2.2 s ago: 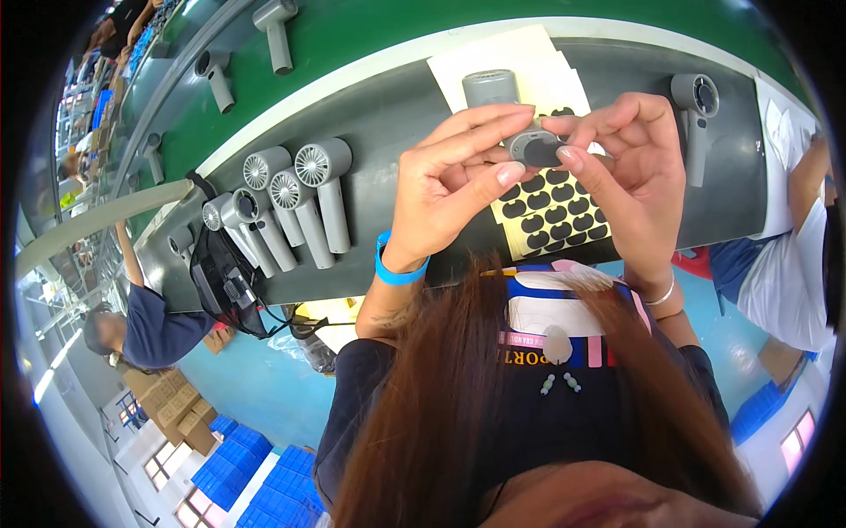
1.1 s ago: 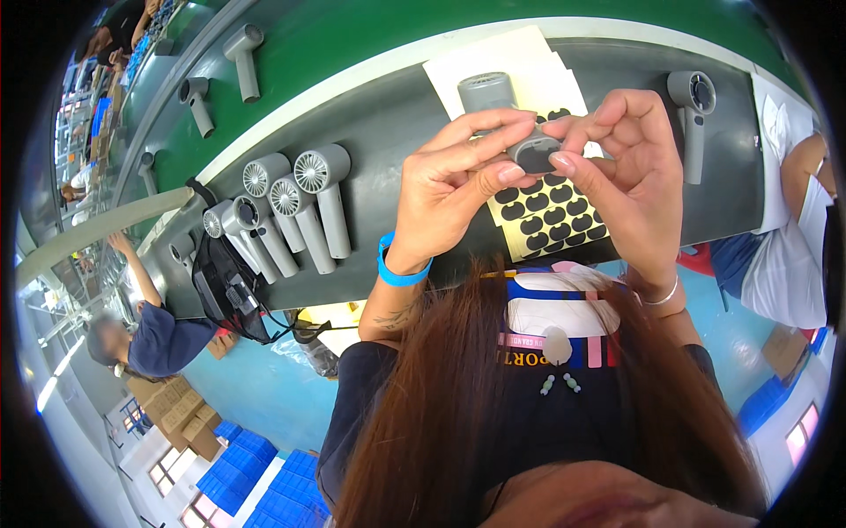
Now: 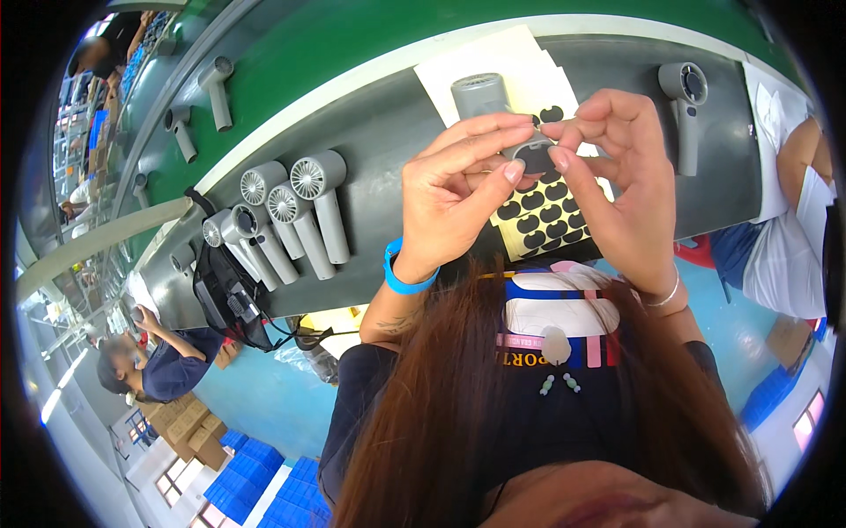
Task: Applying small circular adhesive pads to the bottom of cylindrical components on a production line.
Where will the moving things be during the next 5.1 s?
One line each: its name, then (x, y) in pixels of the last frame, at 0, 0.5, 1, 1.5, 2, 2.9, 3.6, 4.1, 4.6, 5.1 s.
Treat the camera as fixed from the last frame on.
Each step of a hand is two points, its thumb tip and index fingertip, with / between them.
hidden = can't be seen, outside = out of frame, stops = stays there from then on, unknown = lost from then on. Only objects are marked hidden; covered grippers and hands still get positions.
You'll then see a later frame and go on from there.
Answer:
gray handheld fan: (500, 119) (482, 121) outside outside (251, 38) stops
gray handheld fan: (686, 115) (686, 115) (686, 115) (686, 115) (686, 115) (689, 121) (553, 89) (542, 103) (559, 97) (557, 94)
black adhesive pad: (534, 158) (522, 160) outside hidden hidden hidden hidden hidden hidden hidden
black adhesive pad: hidden hidden hidden hidden (552, 99) hidden hidden (588, 157) stops
left hand: (515, 167)/(528, 129) (505, 167)/(514, 128) outside outside (537, 148)/(510, 80) (540, 150)/(522, 84) (547, 146)/(523, 68) (551, 162)/(554, 109) (565, 170)/(575, 120) unknown
right hand: (558, 158)/(581, 109) (558, 151)/(580, 105) (520, 155)/(517, 105) (525, 146)/(520, 98) (558, 102)/(559, 90) (675, 165)/(706, 155) (558, 146)/(588, 64) (609, 157)/(645, 101) (610, 154)/(641, 100) (607, 156)/(637, 100)

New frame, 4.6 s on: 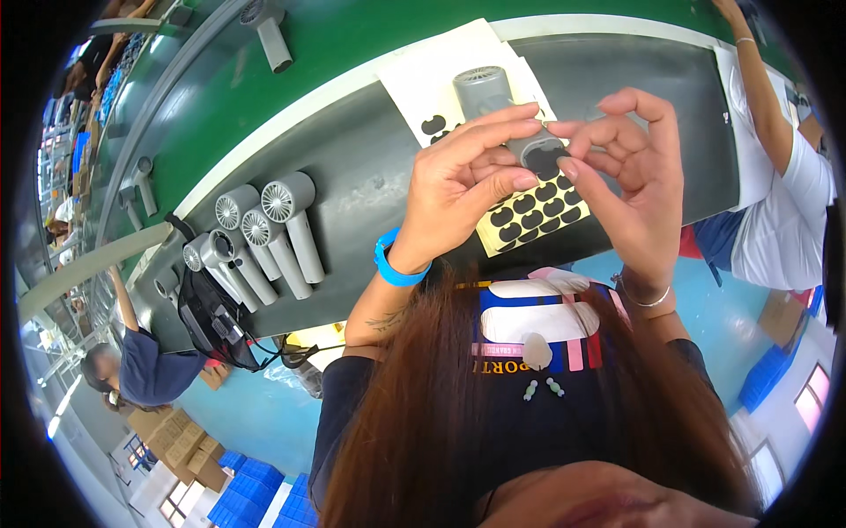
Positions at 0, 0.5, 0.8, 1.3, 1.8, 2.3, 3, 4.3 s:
gray handheld fan: (505, 116) (504, 114) (503, 113) (505, 112) (511, 116) (509, 106) (493, 97) outside
black adhesive pad: (546, 161) (546, 161) (543, 159) (542, 156) (547, 160) (548, 154) (476, 167) hidden
right hand: (572, 161)/(603, 102) (569, 162)/(598, 102) (565, 162)/(597, 103) (566, 163)/(594, 106) (570, 163)/(596, 108) (571, 151)/(597, 101) (483, 144)/(469, 104) outside

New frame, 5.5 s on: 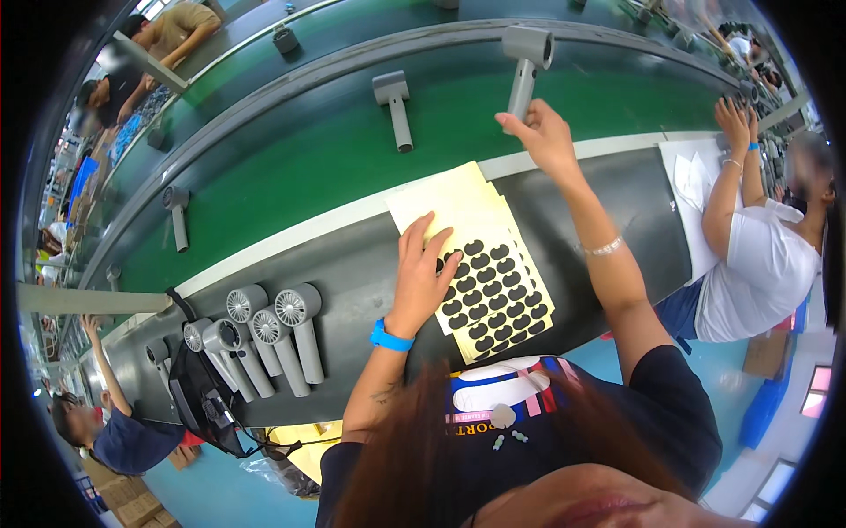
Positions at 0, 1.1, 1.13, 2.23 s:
gray handheld fan: (525, 69) (465, 95) stops
black adhesive pad: hidden (492, 239) (491, 239) (512, 178)
right hand: (503, 112)/(509, 119) (490, 240)/(490, 226) (486, 244)/(486, 231) (524, 180)/(523, 176)

